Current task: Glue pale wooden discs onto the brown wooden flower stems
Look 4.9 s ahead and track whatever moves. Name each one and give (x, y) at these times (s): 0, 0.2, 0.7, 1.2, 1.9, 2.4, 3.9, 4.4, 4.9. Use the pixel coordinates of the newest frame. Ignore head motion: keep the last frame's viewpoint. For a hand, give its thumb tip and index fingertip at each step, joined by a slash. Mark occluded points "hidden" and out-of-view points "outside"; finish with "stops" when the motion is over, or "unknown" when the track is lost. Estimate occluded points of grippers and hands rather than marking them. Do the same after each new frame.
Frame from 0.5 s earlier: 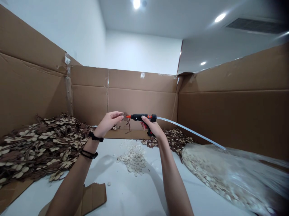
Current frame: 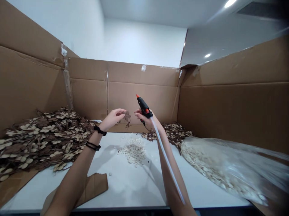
brown wooden flower stem: (128, 117) (129, 120) (132, 119) (135, 116) (133, 117) (134, 118) (132, 117) (131, 118) hidden
left hand: (126, 115)/(127, 113) (128, 117)/(129, 112) (127, 117)/(130, 112) (120, 141)/(122, 142) (128, 115)/(127, 116) (132, 117)/(131, 118) (133, 114)/(131, 118) (125, 110)/(128, 116) (127, 111)/(130, 116)

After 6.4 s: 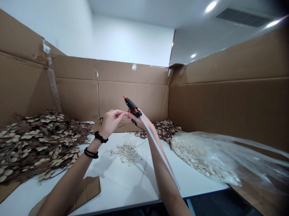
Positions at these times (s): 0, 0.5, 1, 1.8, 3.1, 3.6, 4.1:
left hand: (124, 114)/(126, 114) (124, 110)/(126, 116) (122, 114)/(122, 118) (119, 112)/(119, 116) (123, 110)/(124, 116) (125, 110)/(125, 117) (125, 111)/(125, 119)

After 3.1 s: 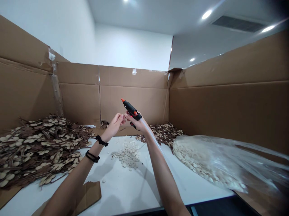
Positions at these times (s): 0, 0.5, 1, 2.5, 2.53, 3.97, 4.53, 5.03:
black and orange hot glue gun: (131, 110) (131, 111) (132, 111) (132, 111) (133, 111) (130, 114) (153, 105) (160, 104)
left hand: (124, 114)/(125, 120) (126, 114)/(126, 121) (125, 115)/(126, 122) (123, 116)/(123, 120) (123, 116)/(123, 118) (124, 116)/(121, 121) (23, 94)/(41, 80) unknown
right hand: (125, 115)/(125, 117) (124, 116)/(126, 118) (125, 116)/(126, 119) (127, 117)/(128, 116) (127, 116)/(128, 116) (123, 118)/(126, 119) (143, 108)/(144, 109) (151, 107)/(151, 107)

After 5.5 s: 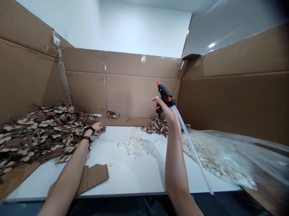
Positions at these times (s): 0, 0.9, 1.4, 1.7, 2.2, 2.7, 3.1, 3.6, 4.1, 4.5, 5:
black and orange hot glue gun: (165, 96) (142, 107) (143, 105) (143, 105) (153, 99) (143, 101) (146, 100) (149, 99) (150, 98) (145, 99) (143, 100)
brown wooden flower stem: hidden (122, 108) (123, 106) (123, 105) (126, 106) (131, 111) (133, 109) (135, 106) (136, 105) (132, 105) (131, 106)
right hand: (156, 97)/(154, 100) (142, 100)/(140, 112) (144, 99)/(143, 111) (144, 99)/(143, 111) (146, 100)/(145, 104) (135, 108)/(137, 107) (137, 108)/(139, 106) (140, 106)/(142, 103) (141, 105)/(143, 102) (137, 105)/(138, 104) (134, 106)/(136, 105)

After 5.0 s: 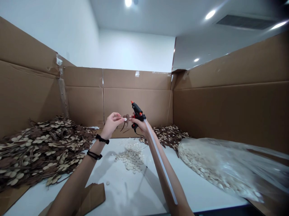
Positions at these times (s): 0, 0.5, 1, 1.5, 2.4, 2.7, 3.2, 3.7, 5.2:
left hand: (126, 118)/(120, 117) (125, 119)/(120, 117) (127, 117)/(126, 119) (127, 118)/(126, 121) (127, 118)/(126, 121) (126, 118)/(124, 121) (125, 117)/(124, 121) (122, 115)/(122, 114) (124, 118)/(124, 120)

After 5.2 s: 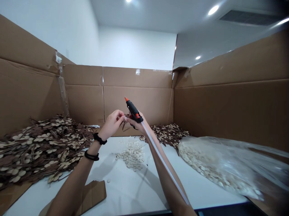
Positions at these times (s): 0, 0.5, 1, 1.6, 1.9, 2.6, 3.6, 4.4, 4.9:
black and orange hot glue gun: hidden hidden (135, 110) (134, 111) (133, 110) (135, 113) (138, 116) (167, 113) (149, 111)
left hand: (125, 116)/(124, 118) (126, 115)/(125, 117) (126, 115)/(125, 118) (126, 116)/(125, 121) (125, 115)/(124, 120) (115, 111)/(116, 114) (110, 114)/(110, 118) unknown

